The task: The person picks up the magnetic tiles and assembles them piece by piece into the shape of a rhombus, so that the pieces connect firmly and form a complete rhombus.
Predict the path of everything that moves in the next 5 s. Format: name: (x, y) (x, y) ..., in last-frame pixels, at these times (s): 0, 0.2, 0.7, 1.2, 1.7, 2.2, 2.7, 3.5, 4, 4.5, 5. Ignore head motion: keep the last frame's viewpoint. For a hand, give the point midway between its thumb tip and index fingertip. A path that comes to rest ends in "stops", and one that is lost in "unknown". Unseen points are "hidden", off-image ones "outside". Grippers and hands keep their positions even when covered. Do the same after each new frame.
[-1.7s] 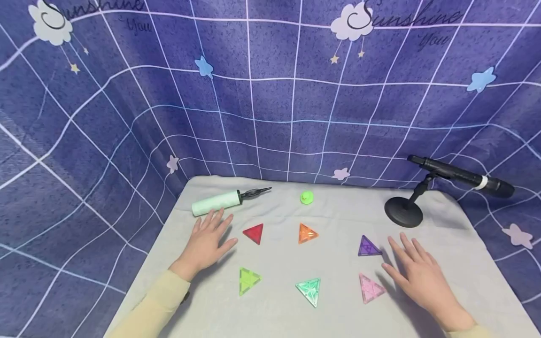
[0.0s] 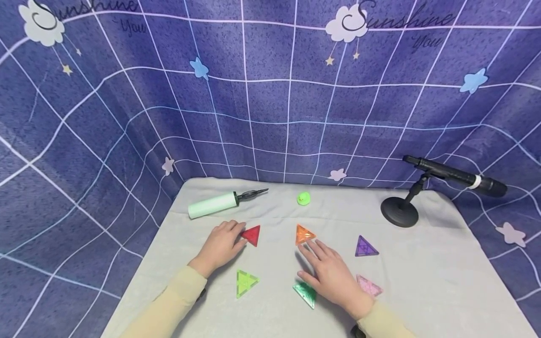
lime green triangular magnetic tile: (245, 283) (245, 283) (245, 283) (245, 283) (241, 286) (240, 284) (241, 283) (249, 276) (253, 272) (255, 265) (255, 262)
left hand: (240, 232) (240, 233) (242, 235) (241, 235) (241, 235) (242, 235) (241, 236) (236, 239) (237, 241) (236, 247) (238, 249)
right hand: (294, 260) (284, 262) (257, 271) (238, 280) (234, 282) (232, 285) (234, 284) (243, 276) (247, 271) (248, 265) (249, 261)

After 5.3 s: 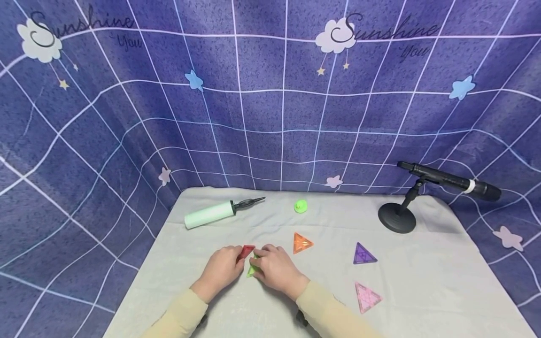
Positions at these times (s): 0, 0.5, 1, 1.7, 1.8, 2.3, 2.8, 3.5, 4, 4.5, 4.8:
right hand: (246, 269) (246, 268) (246, 267) (250, 266) (250, 266) (250, 265) (252, 265) (258, 258) (283, 241) (295, 242) (295, 243)

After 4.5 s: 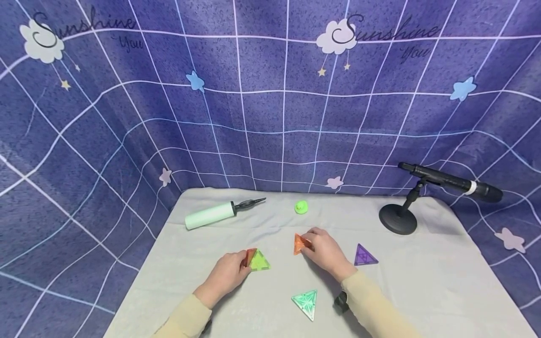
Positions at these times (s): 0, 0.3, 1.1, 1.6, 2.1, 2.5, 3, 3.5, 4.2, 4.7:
orange triangular magnetic tile: (301, 244) (301, 244) (302, 244) (303, 245) (302, 245) (302, 247) (298, 248) (295, 248) (286, 250) (278, 250)
right hand: (296, 243) (296, 244) (298, 245) (301, 246) (303, 248) (303, 250) (299, 255) (294, 256) (285, 258) (277, 258)

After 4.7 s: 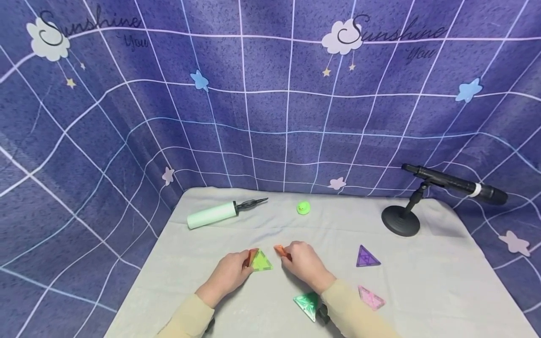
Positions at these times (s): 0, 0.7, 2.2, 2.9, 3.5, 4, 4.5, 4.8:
orange triangular magnetic tile: (281, 251) (273, 253) (266, 255) stops
right hand: (279, 258) (271, 259) (263, 262) stops

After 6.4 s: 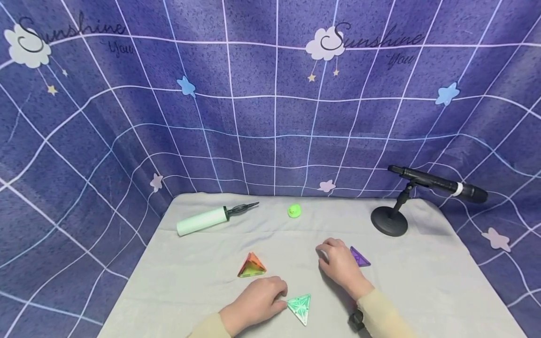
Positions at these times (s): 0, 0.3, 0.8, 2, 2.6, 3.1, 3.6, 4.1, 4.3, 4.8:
teal green triangular magnetic tile: (301, 307) (301, 307) (301, 307) (301, 309) (296, 300) (297, 291) (299, 278) (298, 270) stops
purple triangular magnetic tile: (359, 258) (359, 258) (359, 258) (355, 263) (352, 263) (341, 265) (329, 267) (321, 268) (318, 268) (312, 269)
left hand: (281, 301) (287, 306) (290, 307) (291, 307) (282, 298) (281, 290) (281, 279) (279, 275) stops
right hand: (314, 253) (324, 253) (335, 254) (342, 259) (340, 260) (330, 261) (318, 263) (310, 264) (307, 264) (300, 265)

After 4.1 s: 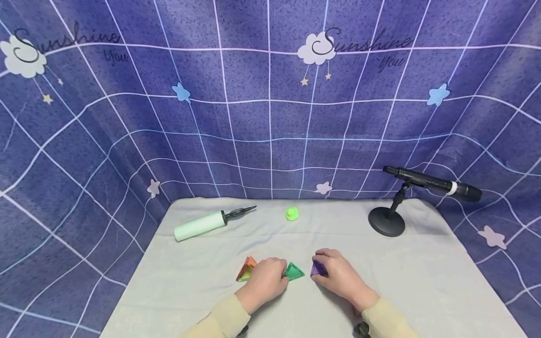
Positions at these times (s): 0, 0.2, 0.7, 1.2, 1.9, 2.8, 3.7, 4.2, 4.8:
purple triangular magnetic tile: (318, 269) (315, 270) (308, 271) (304, 272) stops
right hand: (307, 266) (305, 266) (298, 268) (294, 269) (290, 269) (287, 267) (290, 268) (293, 268) (314, 271)

